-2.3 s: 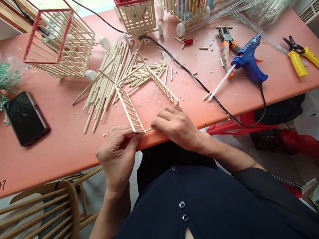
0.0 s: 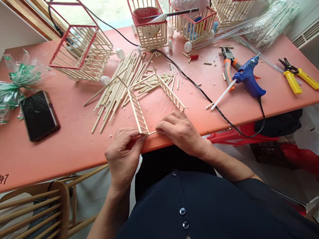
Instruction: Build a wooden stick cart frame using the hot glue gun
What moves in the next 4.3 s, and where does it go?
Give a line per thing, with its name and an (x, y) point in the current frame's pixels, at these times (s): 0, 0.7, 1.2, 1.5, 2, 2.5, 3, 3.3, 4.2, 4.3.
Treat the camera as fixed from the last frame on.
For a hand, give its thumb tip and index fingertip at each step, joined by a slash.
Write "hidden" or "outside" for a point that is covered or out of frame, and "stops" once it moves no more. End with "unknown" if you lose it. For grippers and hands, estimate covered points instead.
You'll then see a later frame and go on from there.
right hand: (157, 129)/(159, 132) (158, 128)/(160, 132) (158, 128)/(160, 132) (158, 129)/(160, 133) (158, 129)/(161, 133) (158, 129)/(160, 134) (157, 128)/(159, 132) (157, 129)/(160, 133) (174, 113)/(178, 112) (175, 113)/(179, 114)

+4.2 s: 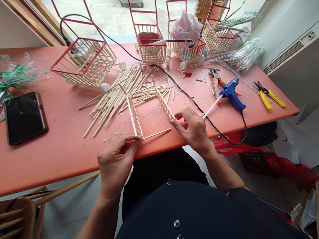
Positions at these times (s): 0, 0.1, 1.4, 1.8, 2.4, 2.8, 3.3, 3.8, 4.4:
wooden stick cart frame: (149, 111) (149, 110) (158, 109) stops
left hand: (138, 138)/(140, 139) (138, 138)/(139, 139) (144, 134)/(146, 134) (145, 135)/(146, 136) (146, 133)/(147, 134) (144, 135)/(144, 132) (153, 149)/(163, 142) (138, 154)/(145, 146) (146, 148)/(150, 143)
right hand: (169, 120)/(173, 120) (170, 120)/(173, 121) (174, 124)/(178, 128) (175, 125)/(179, 130) (176, 125)/(180, 130) (176, 125)/(179, 129) (176, 125)/(180, 128) (184, 127)/(186, 129) (184, 127)/(185, 130)

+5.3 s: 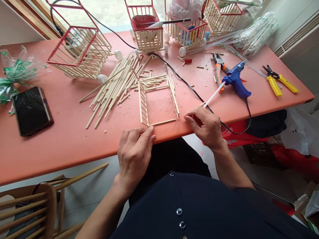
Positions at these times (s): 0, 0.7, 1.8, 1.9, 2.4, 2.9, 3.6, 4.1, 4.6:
blue hot glue gun: (235, 77) (235, 77) (234, 77) (235, 78) (249, 108) (211, 121) (209, 121) stops
left hand: (151, 135)/(153, 126) (158, 138)/(166, 132) (164, 122)/(166, 127) (164, 122)/(166, 127) (164, 122)/(168, 126) (165, 123)/(171, 125) stops
right hand: (185, 116)/(186, 120) (227, 97)/(223, 100) (228, 86)/(236, 79) (230, 84)/(236, 78) (243, 115)/(226, 121) (207, 128)/(203, 135) (205, 126)/(205, 136) (202, 128)/(207, 136) (202, 129)/(208, 137)

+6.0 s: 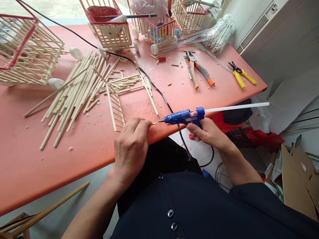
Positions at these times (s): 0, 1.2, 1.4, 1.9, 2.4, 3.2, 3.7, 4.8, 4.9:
blue hot glue gun: (187, 118) (189, 118) (188, 118) (189, 122) (190, 122) (206, 70) (207, 70) (211, 68) (211, 68)
right hand: (184, 126)/(190, 132) (185, 127)/(190, 132) (183, 128)/(189, 131) (185, 130)/(189, 135) (185, 132)/(188, 134) (201, 79)/(209, 71) (210, 79)/(210, 69) (205, 81)/(205, 71) (189, 93)/(189, 91)

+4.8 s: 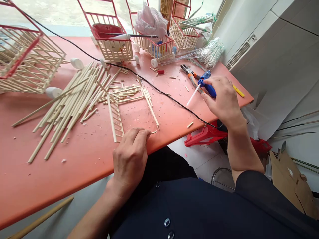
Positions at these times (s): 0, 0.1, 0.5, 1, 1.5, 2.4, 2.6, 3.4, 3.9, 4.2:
left hand: (145, 135)/(151, 135) (145, 135)/(151, 135) (145, 134)/(149, 134) (143, 134)/(148, 134) (142, 134)/(147, 135) (143, 135)/(148, 134) (143, 134)/(149, 133) (120, 145)/(120, 143) (122, 140)/(123, 143) (123, 140)/(123, 141)
right hand: (200, 93)/(200, 85) (186, 105)/(186, 103) (151, 126)/(159, 126) (150, 126)/(159, 129) (151, 127)/(158, 130) (150, 128)/(158, 130) (149, 128)/(158, 130) (150, 128)/(158, 130) (153, 127)/(159, 130) (154, 126)/(160, 131)

